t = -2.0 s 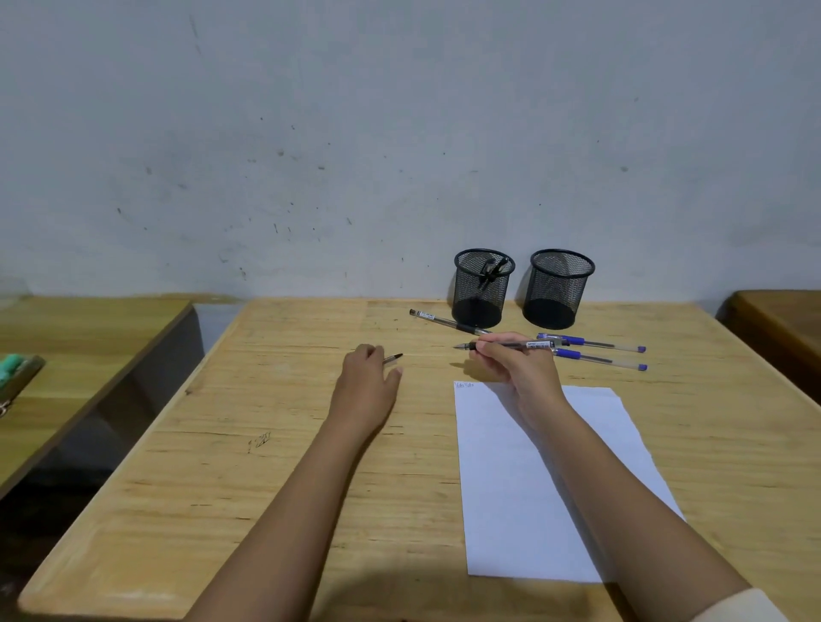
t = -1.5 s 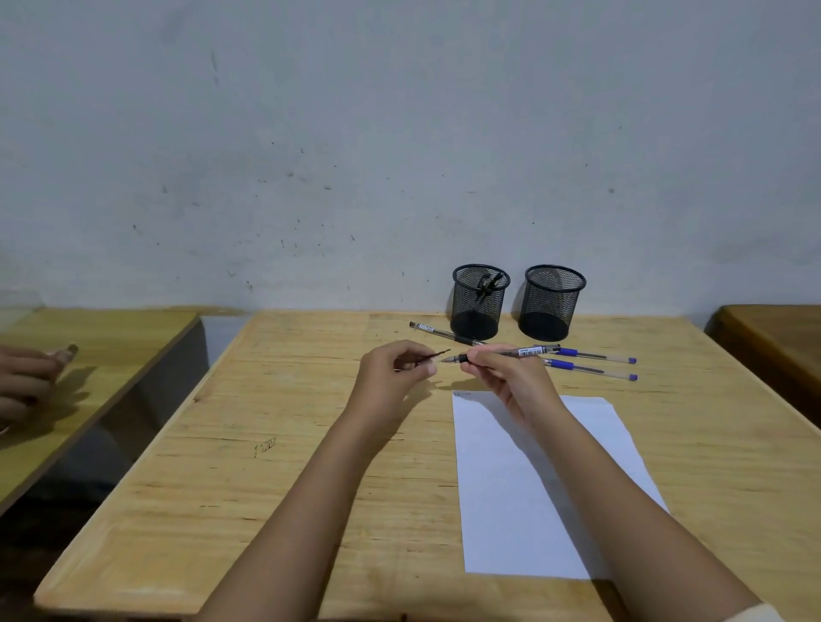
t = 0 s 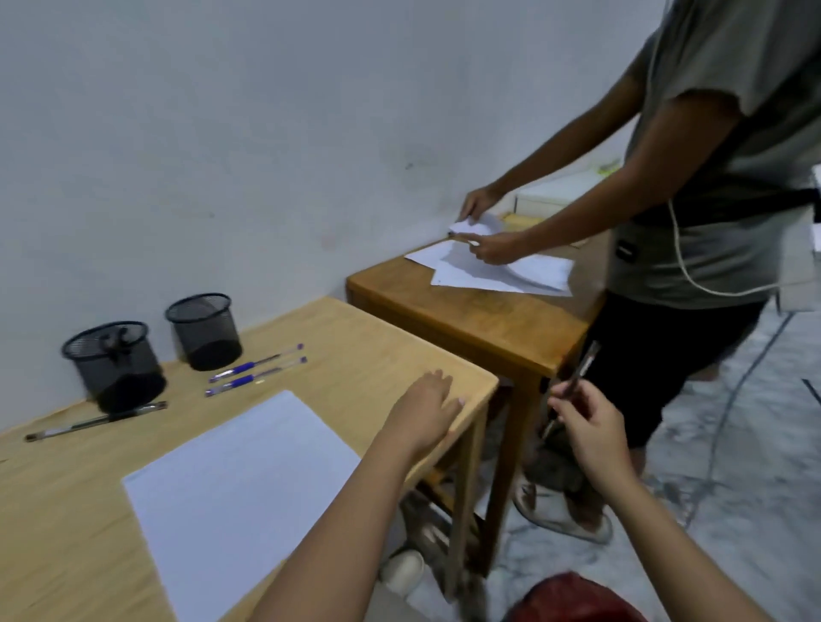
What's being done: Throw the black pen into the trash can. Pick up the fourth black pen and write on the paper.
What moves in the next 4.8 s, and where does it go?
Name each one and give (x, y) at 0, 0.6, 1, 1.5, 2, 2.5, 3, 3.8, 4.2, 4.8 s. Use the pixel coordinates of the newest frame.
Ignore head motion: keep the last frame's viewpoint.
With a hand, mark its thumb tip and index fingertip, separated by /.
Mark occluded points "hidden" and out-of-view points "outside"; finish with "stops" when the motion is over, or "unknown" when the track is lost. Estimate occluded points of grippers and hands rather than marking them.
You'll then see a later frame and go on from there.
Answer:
black gel pen: (572, 385) (608, 619) outside outside hidden hidden hidden hidden hidden hidden
black gel pen: (97, 421) (97, 421) (97, 421) (97, 421) (97, 421) (97, 421) (97, 421) (80, 432) (78, 394) (130, 408)
left hand: (464, 394)/(451, 372) (495, 371)/(478, 351) (496, 369)/(477, 348) (495, 369)/(477, 349) (498, 375)/(478, 356) (396, 364)/(373, 345) (63, 486)/(18, 474) (8, 531)/outside (7, 532)/outside (43, 461)/(56, 460)
right hand: (550, 397)/(549, 397) outside outside outside (640, 496)/(638, 496) (514, 344)/(510, 332) (227, 397)/(212, 389) (111, 419)/(110, 413) (80, 418)/(83, 417) (94, 439)/(99, 427)

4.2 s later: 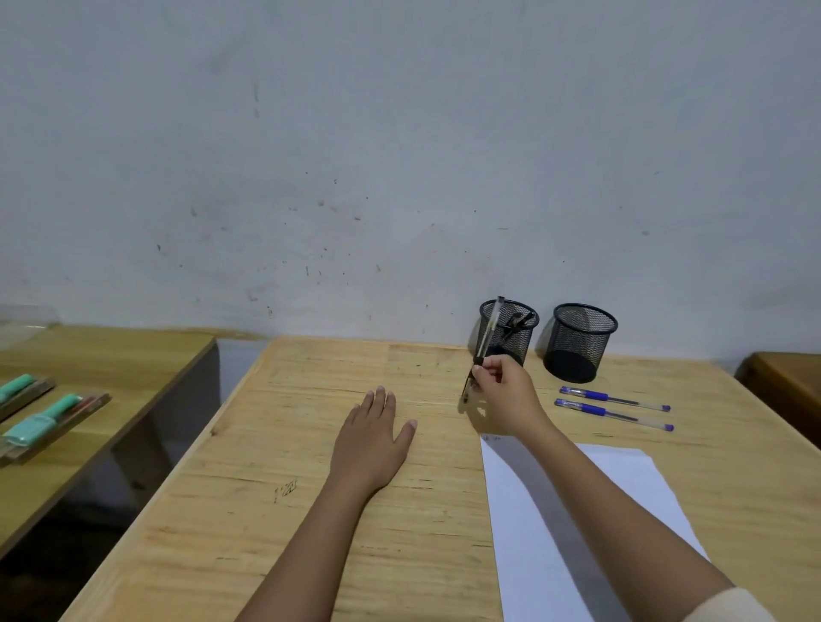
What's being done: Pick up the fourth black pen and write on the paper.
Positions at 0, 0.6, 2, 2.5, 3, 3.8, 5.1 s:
black gel pen: (482, 349) (529, 389) (602, 413) (559, 408) (553, 406) (547, 407) (563, 417)
black pen cap: hidden (469, 386) (430, 422) (423, 409) stops
left hand: (412, 417)/(390, 386) (461, 393)/(463, 395) (433, 420)/(433, 413) (497, 462)/(485, 420) stops
right hand: (475, 367)/(475, 366) (493, 397)/(504, 392) (561, 405)/(556, 400) (510, 411)/(522, 409) (508, 425)/(532, 422) (508, 422)/(532, 422) (514, 407)/(523, 406)

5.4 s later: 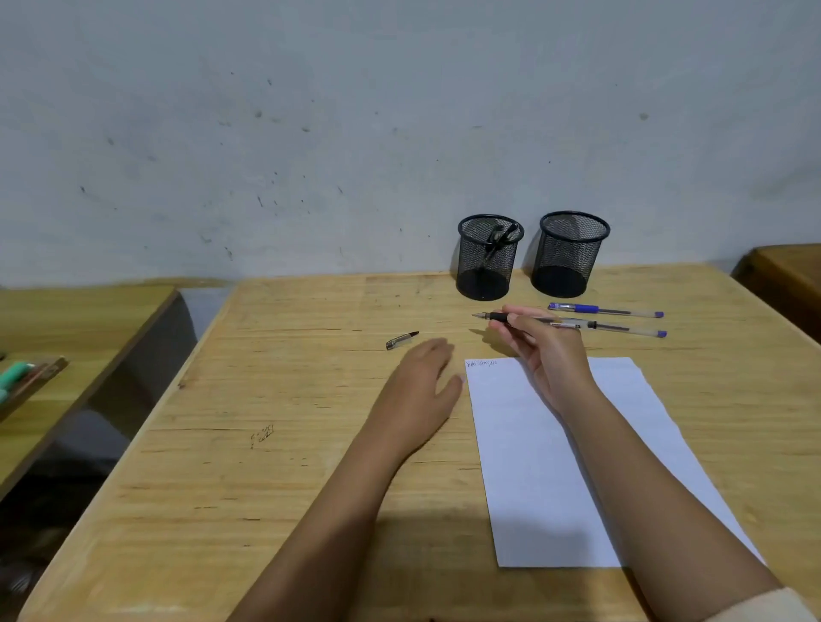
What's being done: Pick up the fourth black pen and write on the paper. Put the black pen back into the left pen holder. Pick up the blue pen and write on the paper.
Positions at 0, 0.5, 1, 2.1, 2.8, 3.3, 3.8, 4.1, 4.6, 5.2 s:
black gel pen: (535, 321) (526, 326) (527, 322) (482, 279) (589, 201) (527, 216) (508, 242) stops
black pen cap: (402, 340) (426, 336) (448, 329) hidden hidden hidden hidden hidden hidden hidden
blue gel pen: (613, 328) (613, 328) (613, 328) (613, 328) (613, 328) (613, 328) (613, 328) (599, 323) (561, 314) (559, 295)
left hand: (459, 370)/(453, 339) (431, 336)/(431, 333) (451, 340)/(450, 326) (442, 261)/(439, 233) (485, 228)/(462, 213) (492, 237)/(471, 214) (484, 241)/(474, 227) (475, 343)/(443, 306) (502, 313)/(494, 293) (487, 303)/(489, 290)
right hand: (510, 318)/(503, 312) (500, 324)/(492, 320) (502, 320)/(492, 320) (510, 311)/(511, 290) (550, 211)/(566, 207) (520, 208)/(519, 209) (544, 232)/(541, 215) (596, 322)/(587, 313) (544, 313)/(534, 308) (556, 302)/(557, 294)

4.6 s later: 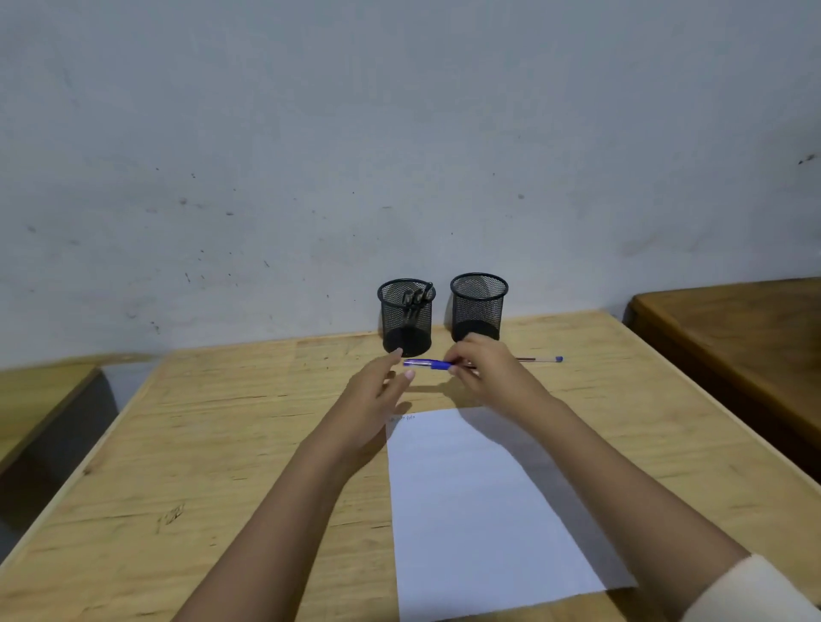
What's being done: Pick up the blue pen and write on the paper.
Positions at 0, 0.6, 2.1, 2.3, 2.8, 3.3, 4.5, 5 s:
blue gel pen: (462, 367) (442, 353) (443, 351) (449, 351) (440, 357) (446, 352) (478, 370) (455, 380)
blue pen cap: hidden (388, 355) (391, 359) (399, 367) (389, 375) (394, 368) (372, 409) (367, 410)
left hand: (410, 370)/(406, 351) (389, 363)/(390, 351) (394, 361)/(398, 355) (400, 366)/(406, 363) (381, 371)/(388, 365) (389, 363)/(395, 357) (370, 402)/(363, 380) (394, 447)/(360, 396)
right hand: (451, 366)/(444, 362) (448, 357)/(447, 350) (418, 357)/(420, 349) (425, 359)/(425, 353) (413, 368)/(410, 360) (418, 362)/(416, 356) (446, 372)/(450, 370) (414, 390)/(434, 384)

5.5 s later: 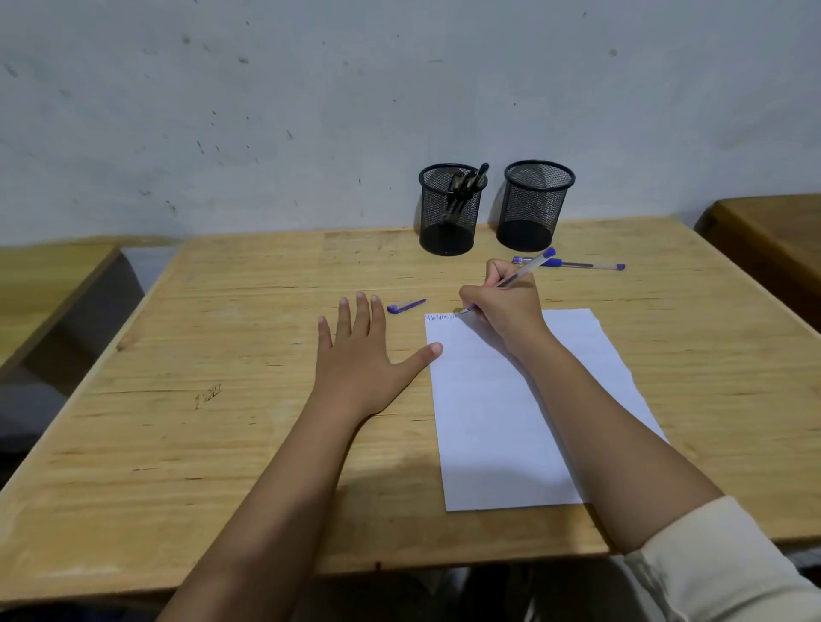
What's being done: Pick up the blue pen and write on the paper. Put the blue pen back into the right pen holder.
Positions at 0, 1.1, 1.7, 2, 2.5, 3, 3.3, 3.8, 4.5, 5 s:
blue gel pen: (512, 278) (505, 273) (506, 272) (506, 273) (520, 275) (517, 270) (525, 255) (546, 264) (540, 266) (511, 247)
blue pen cap: (405, 307) (405, 307) (405, 307) (405, 307) (405, 307) (407, 308) (408, 300) (444, 270) (458, 268) hidden
left hand: (436, 346)/(373, 293) (436, 348)/(373, 295) (436, 347)/(374, 295) (435, 347)/(374, 296) (437, 347)/(374, 294) (397, 300)/(376, 295) (402, 300)/(403, 297) (435, 276)/(439, 265) (455, 270)/(464, 263) (425, 262)/(432, 251)
right hand: (468, 303)/(494, 293) (462, 299)/(489, 292) (465, 300)/(493, 292) (466, 298)/(494, 292) (476, 293)/(505, 291) (477, 264)/(480, 254) (479, 256)/(479, 249) (494, 267)/(495, 262) (496, 274)/(495, 259) (539, 250)/(536, 236)

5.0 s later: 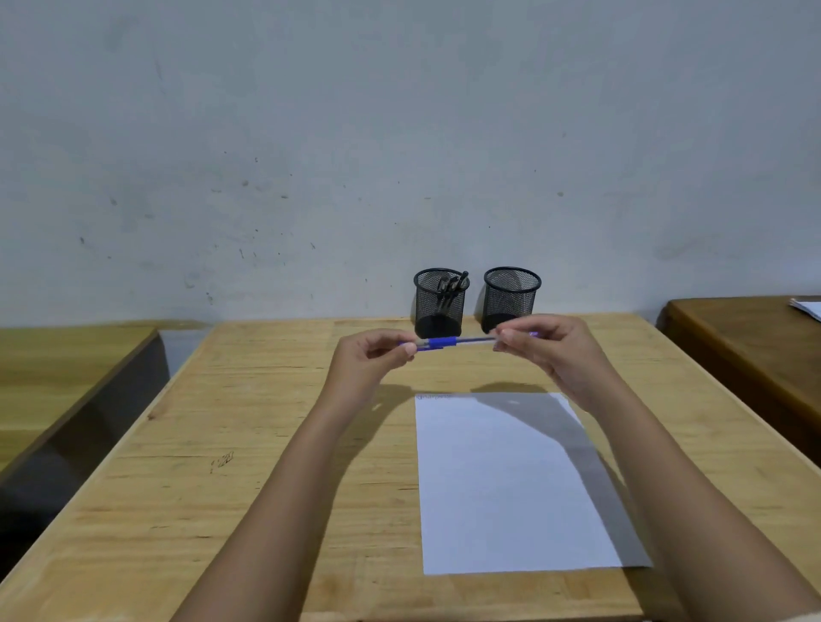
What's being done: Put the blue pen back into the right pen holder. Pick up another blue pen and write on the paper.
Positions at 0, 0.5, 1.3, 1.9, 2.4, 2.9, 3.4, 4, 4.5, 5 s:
blue gel pen: (473, 340) (470, 312) (550, 266) (517, 293) stops
blue gel pen: (550, 352) (550, 352) (550, 352) (550, 352) (537, 353) (537, 328) (663, 317) (541, 360) (499, 364) (489, 358)
blue pen cap: hidden hidden hidden hidden hidden (481, 323) (369, 306) (393, 371) stops
left hand: (413, 349)/(418, 340) (445, 267)/(451, 261) (527, 292)/(483, 274) (520, 304)/(507, 292) (503, 365)/(485, 343) (479, 327)/(485, 316) (363, 317)/(366, 306) (392, 374)/(391, 364) (451, 427)/(437, 383) (448, 428)/(437, 385)
right hand: (498, 342)/(497, 331) (469, 358)/(470, 344) (542, 261)/(534, 274) (539, 306)/(550, 288) (541, 349)/(532, 346) (544, 333)/(544, 322) (619, 309)/(629, 306) (491, 363)/(507, 360) (460, 378)/(483, 373) (453, 381)/(471, 376)

